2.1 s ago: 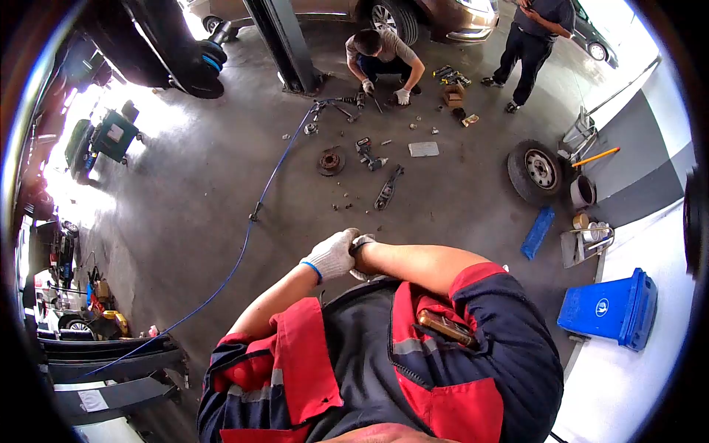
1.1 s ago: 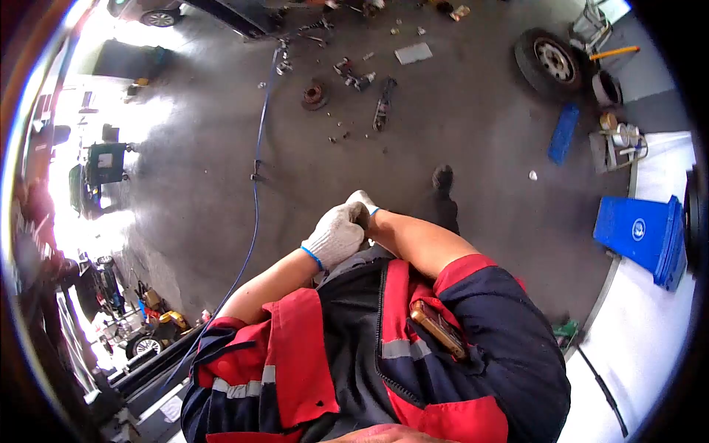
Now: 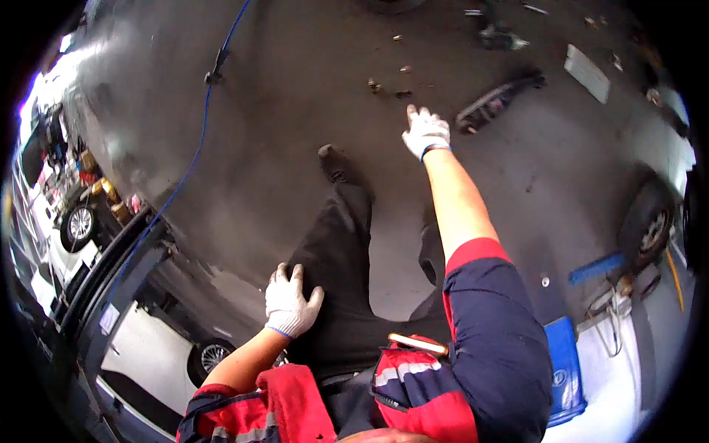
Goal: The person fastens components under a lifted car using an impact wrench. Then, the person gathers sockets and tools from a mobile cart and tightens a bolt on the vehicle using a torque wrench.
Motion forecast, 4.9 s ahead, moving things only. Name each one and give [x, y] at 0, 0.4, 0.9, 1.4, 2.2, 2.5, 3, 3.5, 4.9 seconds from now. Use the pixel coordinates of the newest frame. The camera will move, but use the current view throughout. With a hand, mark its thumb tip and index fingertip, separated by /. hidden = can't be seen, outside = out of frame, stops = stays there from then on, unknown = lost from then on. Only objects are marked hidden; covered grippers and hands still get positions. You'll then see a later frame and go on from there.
small dark bolt: [402, 94] [398, 94] [415, 104] [394, 141] hidden hidden hidden hidden hidden
left hand: [317, 291]/[296, 267] [294, 282]/[277, 260] [304, 277]/[290, 253] [316, 288]/[303, 265] outside unknown
right hand: [407, 135]/[413, 108] [398, 103]/[399, 104] [415, 110]/[417, 108] [396, 149]/[395, 143] unknown

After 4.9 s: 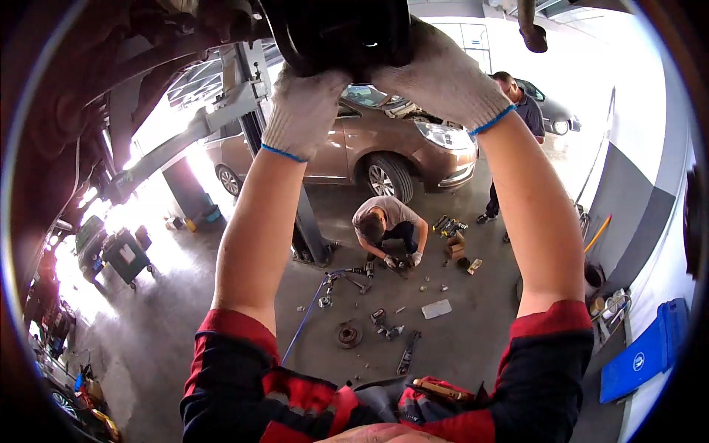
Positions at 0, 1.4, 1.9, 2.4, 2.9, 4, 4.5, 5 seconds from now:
black suspension control arm: [338, 33] [345, 40] [350, 17] [346, 25] [363, 21] [342, 22] [334, 30] [339, 31]
left hand: [352, 77]/[358, 47] [324, 71]/[345, 63] [336, 62]/[356, 51] [344, 48]/[360, 36] [363, 44]/[376, 28] [352, 52]/[368, 40] [357, 52]/[368, 36] [358, 52]/[364, 29]
right hand: [367, 84]/[358, 62] [351, 117]/[348, 80] [352, 88]/[354, 61] [330, 46]/[360, 44] [356, 59]/[363, 40] [334, 52]/[361, 42] [330, 51]/[358, 51] [335, 54]/[365, 49]

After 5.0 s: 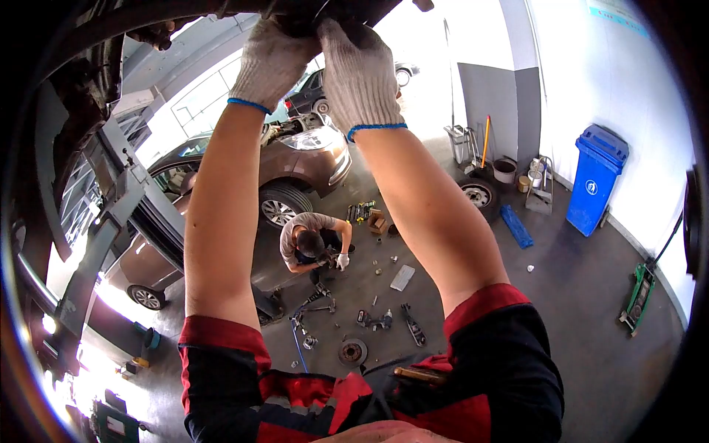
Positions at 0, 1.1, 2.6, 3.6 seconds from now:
left hand: [310, 38]/[313, 18] [314, 33]/[312, 16] [325, 41]/[321, 18] [324, 39]/[317, 20]
right hand: [323, 30]/[329, 30] [319, 30]/[328, 27] [347, 28]/[346, 41] [349, 21]/[337, 25]

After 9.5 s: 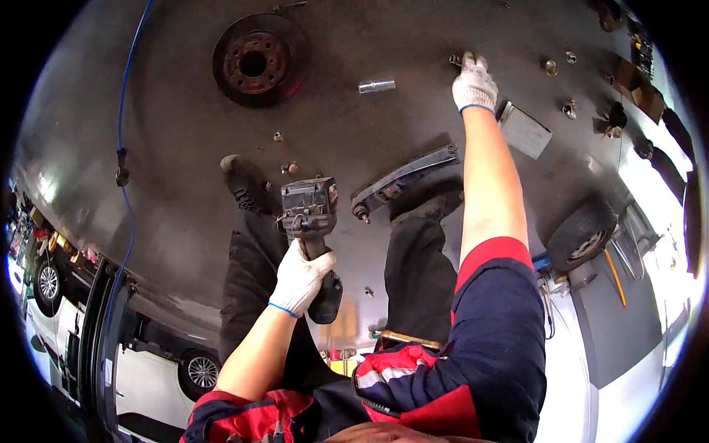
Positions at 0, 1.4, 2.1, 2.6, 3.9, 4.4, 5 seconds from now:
cordless impact wrench: [315, 246] [216, 414] hidden outside outside outside hidden
long steel socket with adapter: [459, 61] outside outside outside outside hidden hidden
left hand: [333, 258]/[324, 241] [247, 324]/[256, 325] outside outside outside unknown
right hand: [464, 71]/[468, 60] outside/[307, 442] outside outside outside outside unknown

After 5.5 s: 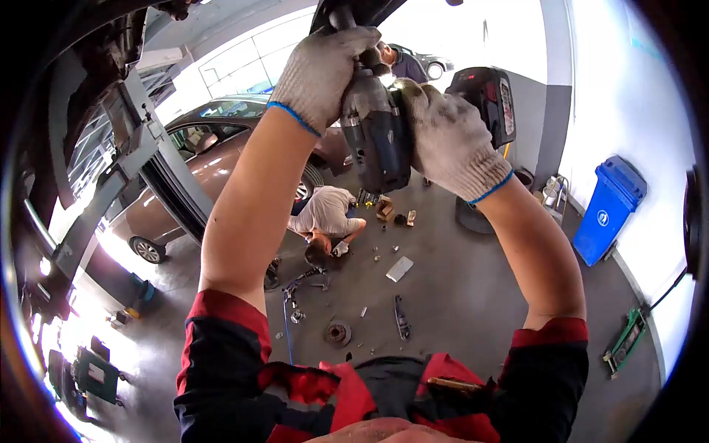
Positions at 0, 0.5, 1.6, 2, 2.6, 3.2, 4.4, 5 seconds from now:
cordless impact wrench: [404, 127] [402, 115] [427, 132] [430, 111] [430, 104] [411, 116] [417, 126] [435, 107]
long steel socket with adapter: [343, 21] [340, 17] [366, 33] [369, 13] [366, 8] [339, 23] [352, 25] [368, 11]
left hand: [372, 42]/[371, 54] [373, 29]/[371, 37] [389, 52]/[386, 59] [392, 24]/[395, 32] [390, 26]/[394, 29] [368, 31]/[373, 42] [382, 30]/[385, 39] [399, 28]/[399, 28]
right hand: [410, 133]/[407, 84] [403, 122]/[399, 84] [435, 133]/[426, 92] [437, 114]/[436, 89] [440, 100]/[438, 84] [423, 120]/[410, 82] [430, 122]/[421, 84] [438, 110]/[434, 78]

